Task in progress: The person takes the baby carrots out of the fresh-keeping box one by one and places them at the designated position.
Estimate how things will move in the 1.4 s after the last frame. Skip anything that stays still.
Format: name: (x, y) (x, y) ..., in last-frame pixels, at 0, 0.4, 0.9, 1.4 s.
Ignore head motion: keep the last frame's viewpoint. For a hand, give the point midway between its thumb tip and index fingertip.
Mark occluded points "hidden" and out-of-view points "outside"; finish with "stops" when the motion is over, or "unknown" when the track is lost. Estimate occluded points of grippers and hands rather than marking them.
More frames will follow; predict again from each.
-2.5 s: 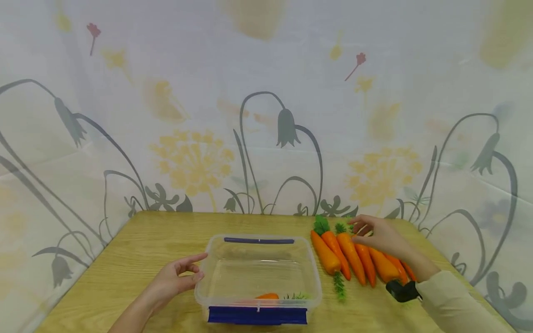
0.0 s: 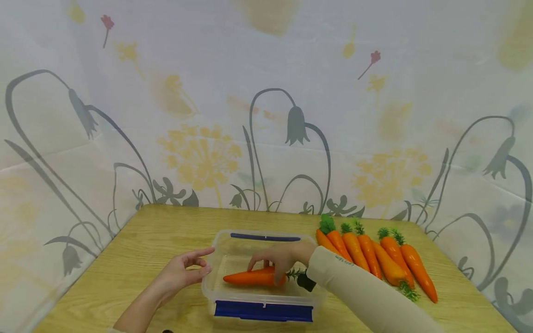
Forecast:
orange carrot with green leaves: (255, 278) (256, 253) (289, 238) (339, 236)
right hand: (265, 276) (263, 256) (292, 241) (339, 239)

